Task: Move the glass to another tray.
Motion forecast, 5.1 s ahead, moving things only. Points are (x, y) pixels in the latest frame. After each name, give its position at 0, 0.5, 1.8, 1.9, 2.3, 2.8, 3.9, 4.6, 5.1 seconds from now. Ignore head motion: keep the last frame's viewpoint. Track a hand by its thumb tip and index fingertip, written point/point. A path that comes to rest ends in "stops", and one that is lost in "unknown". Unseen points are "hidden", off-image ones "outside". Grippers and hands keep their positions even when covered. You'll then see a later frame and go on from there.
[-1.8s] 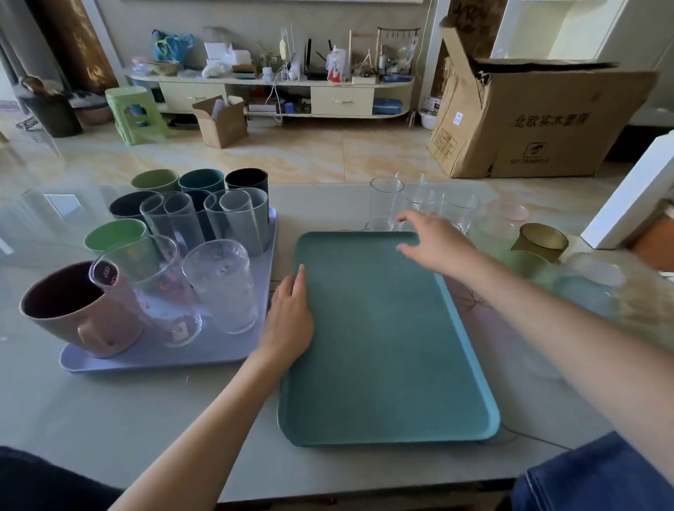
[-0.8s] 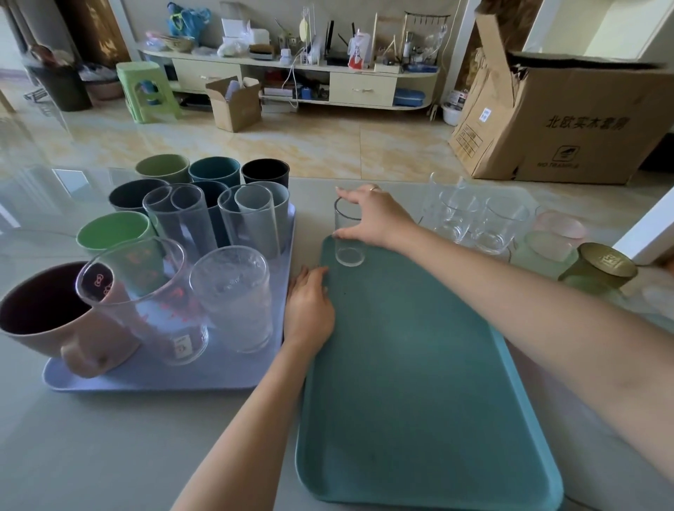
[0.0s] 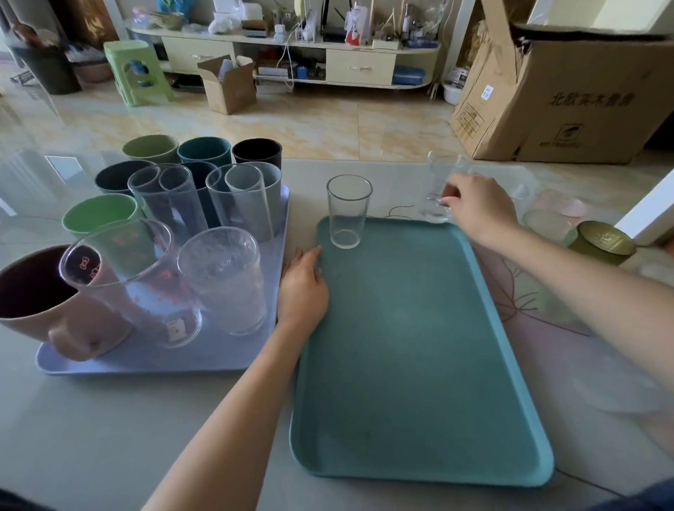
clear glass tumbler: (439, 200) (352, 267) (340, 265) (340, 265) (340, 265) (340, 265) (348, 257) stops
clear glass tumbler: (497, 205) (497, 205) (479, 204) (478, 190) (402, 316) (344, 328) (346, 314) stops
left hand: (313, 271)/(315, 245) (305, 272)/(310, 245) (306, 267)/(312, 280) (305, 268)/(312, 280) (301, 305)/(310, 271) (302, 338)/(324, 300) (304, 332)/(319, 302) (297, 333)/(313, 300) (302, 327)/(319, 303)
right hand: (444, 195)/(450, 199) (363, 273)/(366, 274) (496, 193)/(484, 199) (483, 189)/(479, 195) (415, 324)/(410, 322) (357, 345)/(347, 339) (386, 264)/(339, 218) (434, 172)/(446, 139) (467, 173)/(457, 176)

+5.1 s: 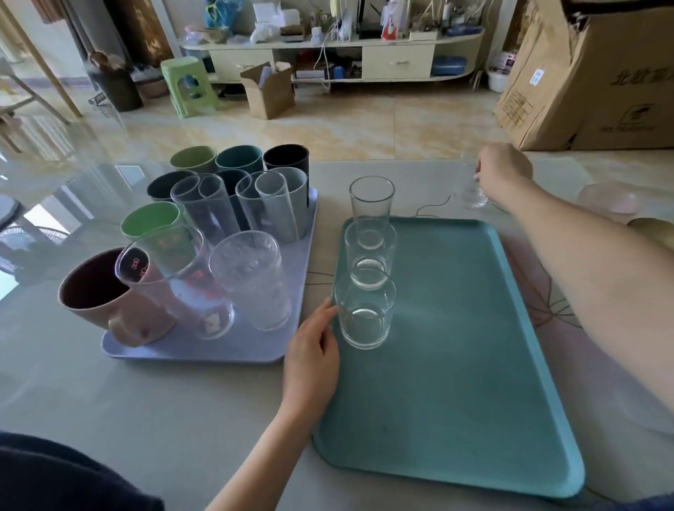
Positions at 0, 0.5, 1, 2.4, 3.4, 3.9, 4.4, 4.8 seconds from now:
clear glass tumbler: (473, 180) (479, 281) (362, 394) stops
light green textured cup: (621, 303) (621, 303) (621, 303) (503, 234) (424, 213) stops
frosted white textured cup: outside outside outside outside outside outside (494, 220) (483, 223)
light blue textured cup: outside outside outside outside outside outside (654, 339) (593, 313)
left hand: (324, 326)/(340, 304) (323, 329)/(336, 299) (319, 347)/(327, 312) (335, 340)/(333, 306) (318, 301)/(321, 265) outside (489, 229)/(488, 230) (483, 225)/(493, 202)
right hand: (500, 170)/(489, 173) (497, 283)/(505, 281) (386, 411)/(378, 401) (527, 226)/(520, 225) outside outside outside/(664, 326) (613, 295)/(593, 295)

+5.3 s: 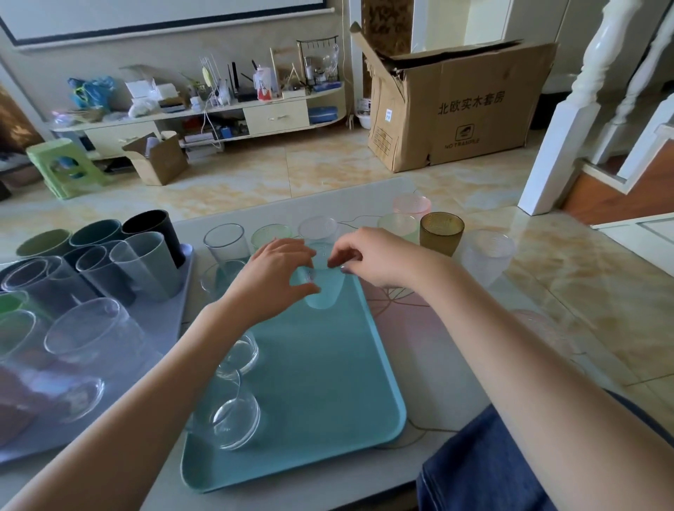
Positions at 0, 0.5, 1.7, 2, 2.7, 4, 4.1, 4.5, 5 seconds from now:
light blue textured cup: (321, 277) (287, 283) (276, 272) stops
pink textured cup: (539, 332) (539, 332) (331, 279) (336, 276) (325, 271) stops
frosted white textured cup: (485, 256) hidden (476, 273) (429, 272) (291, 317) hidden hidden (281, 335) (281, 335)
light green textured cup: (398, 225) (398, 225) (398, 225) (398, 225) (398, 225) (399, 240) (396, 241) (350, 269) (337, 318)
dark amber textured cup: (440, 233) (440, 233) (440, 233) (440, 233) (440, 233) (437, 233) (433, 235) (423, 253) (394, 276)
left hand: (315, 287)/(311, 271) (273, 295)/(280, 272) (325, 280)/(328, 290) (337, 286)/(340, 253) (292, 330)/(283, 312) (393, 243)/(387, 233) (389, 241)/(383, 238) (340, 273)/(334, 262) (330, 327)/(327, 315)
right hand: (346, 265)/(328, 265) (450, 277)/(440, 264) (493, 261)/(473, 245) (446, 253)/(434, 250) (380, 255)/(365, 247) (436, 254)/(427, 235) (436, 256)/(429, 237) (425, 254)/(422, 253) (397, 283)/(395, 282)

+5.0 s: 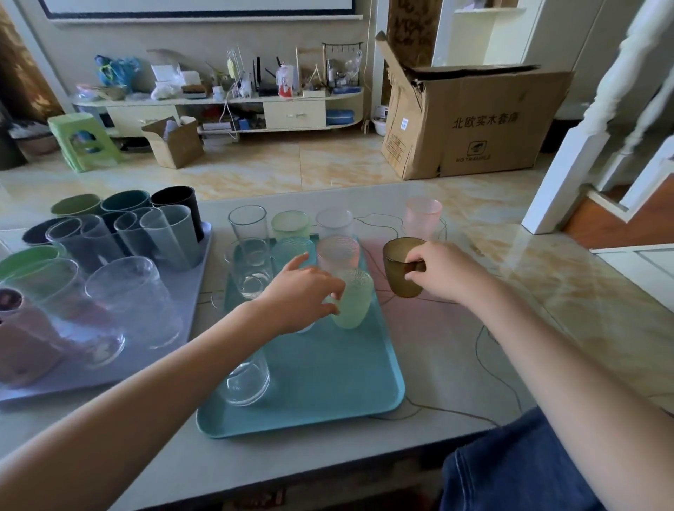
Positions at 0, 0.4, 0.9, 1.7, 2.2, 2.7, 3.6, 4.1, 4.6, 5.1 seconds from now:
pink textured cup: (338, 254) (345, 266) (357, 256) (344, 252) stops
dark amber textured cup: (404, 267) (411, 271) (398, 266) (322, 346) (331, 294) stops
pink textured cup: (421, 218) (421, 218) (421, 218) (421, 218) (421, 218) (424, 218) (394, 322) (353, 347) stops
left hand: (342, 305)/(339, 295) (362, 245)/(358, 257) (358, 247)/(376, 237) (303, 352)/(306, 342) (320, 317)/(323, 303) (404, 222)/(418, 203) (393, 308)/(388, 306) (344, 346)/(347, 332) (171, 313)/(189, 297) (222, 349)/(219, 324)
right hand: (406, 272)/(405, 272) (417, 277)/(420, 282) (404, 270)/(401, 272) (344, 356)/(324, 347) (351, 288)/(333, 278) (441, 230)/(432, 221) (408, 329)/(407, 325) (364, 367)/(356, 351) (391, 324)/(408, 339) (385, 339)/(400, 353)

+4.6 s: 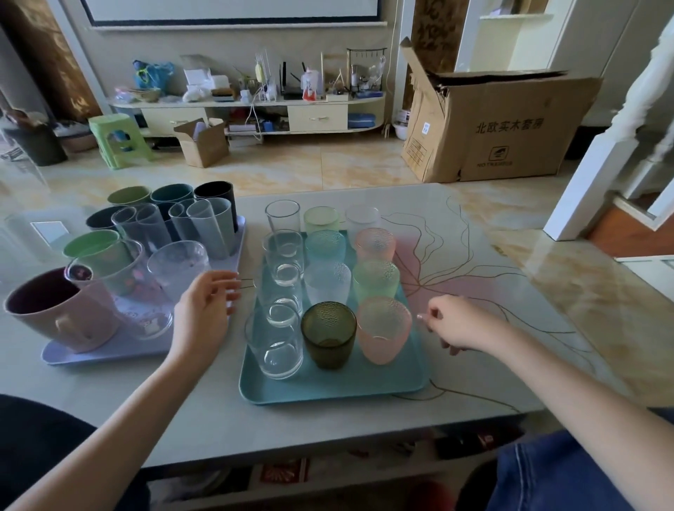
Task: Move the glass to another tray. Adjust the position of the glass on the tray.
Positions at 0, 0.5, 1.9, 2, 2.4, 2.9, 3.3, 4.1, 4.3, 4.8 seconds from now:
clear glass tumbler: (276, 341) (276, 341) (276, 341) (276, 341) (276, 341) (276, 341) (276, 341) (276, 341) (316, 285) (320, 278)
frosted white textured cup: (362, 219) (362, 219) (362, 219) (396, 198) stops
pink textured cup: (375, 245) (375, 245) (375, 245) (397, 212) (399, 215) (400, 219) stops
light green textured cup: (376, 280) (376, 280) (376, 280) (398, 236) stops
pink textured cup: (383, 330) (383, 330) (383, 330) (418, 294) (418, 296) (420, 301) (415, 299) (412, 294) (410, 287) (410, 284)
teal plastic tray: (332, 311) (335, 312) (375, 302) (376, 301) (374, 299) (373, 293) (371, 286) (367, 272) stops
left hand: (220, 291)/(237, 277) (261, 328)/(258, 306) (313, 200)/(325, 203) (313, 201)/(324, 203) (312, 202)/(323, 204) (313, 205)/(336, 214) (315, 209)/(342, 220) (251, 271)/(273, 255) (283, 272)/(279, 258) (291, 264)/(298, 248)
right hand: (418, 312)/(434, 327) (410, 328)/(425, 340) (437, 184)/(416, 190) (432, 188)/(409, 194) (428, 192)/(405, 196) (434, 199)/(409, 203) (436, 202)/(407, 204) (464, 275)/(449, 264) (424, 283)/(445, 277) (425, 285)/(442, 273)

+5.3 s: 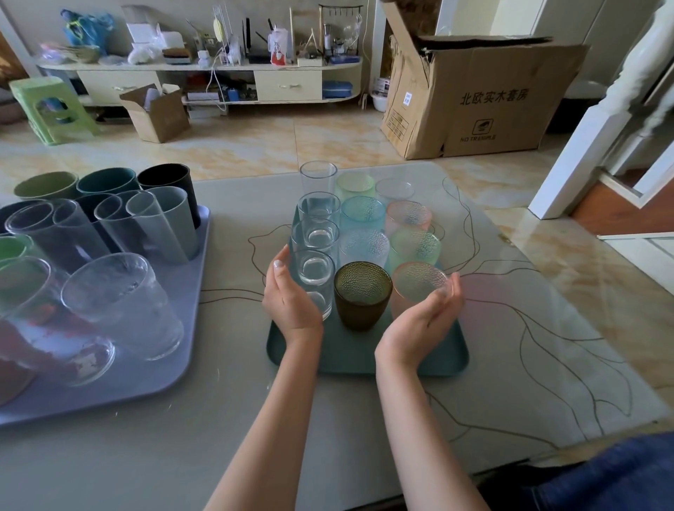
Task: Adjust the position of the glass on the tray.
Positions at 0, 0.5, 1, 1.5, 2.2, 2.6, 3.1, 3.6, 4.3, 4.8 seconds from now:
left hand: (276, 271)/(288, 248) (279, 269)/(288, 249) (284, 270)/(290, 255) (283, 267)/(293, 253) (281, 273)/(301, 265) (278, 278)/(302, 276) (323, 235)/(330, 243) (319, 241)/(308, 259) (311, 198)/(316, 194) (333, 217)/(335, 217)
right hand: (446, 294)/(456, 277) (445, 292)/(465, 279) (419, 283)/(455, 279) (419, 285)/(450, 277) (446, 291)/(468, 274) (452, 287)/(458, 270) (361, 256)/(349, 249) (357, 249)/(348, 247) (421, 205)/(412, 200) (406, 190)/(400, 188)

